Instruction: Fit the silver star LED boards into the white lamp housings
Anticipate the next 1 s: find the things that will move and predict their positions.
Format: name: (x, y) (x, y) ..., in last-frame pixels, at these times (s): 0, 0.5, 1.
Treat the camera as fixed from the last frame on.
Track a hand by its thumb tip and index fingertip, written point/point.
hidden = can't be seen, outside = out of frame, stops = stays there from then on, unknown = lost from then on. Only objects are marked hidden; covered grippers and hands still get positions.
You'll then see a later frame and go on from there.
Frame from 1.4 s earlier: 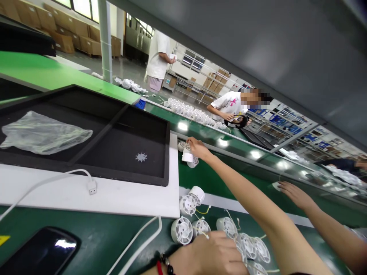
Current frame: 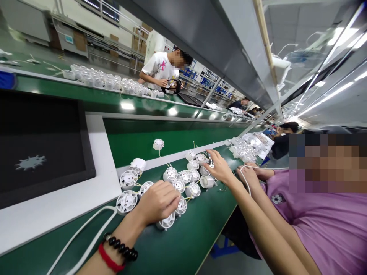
right hand: (202, 163)/(202, 151) (194, 162)/(193, 153) (196, 165)/(195, 157)

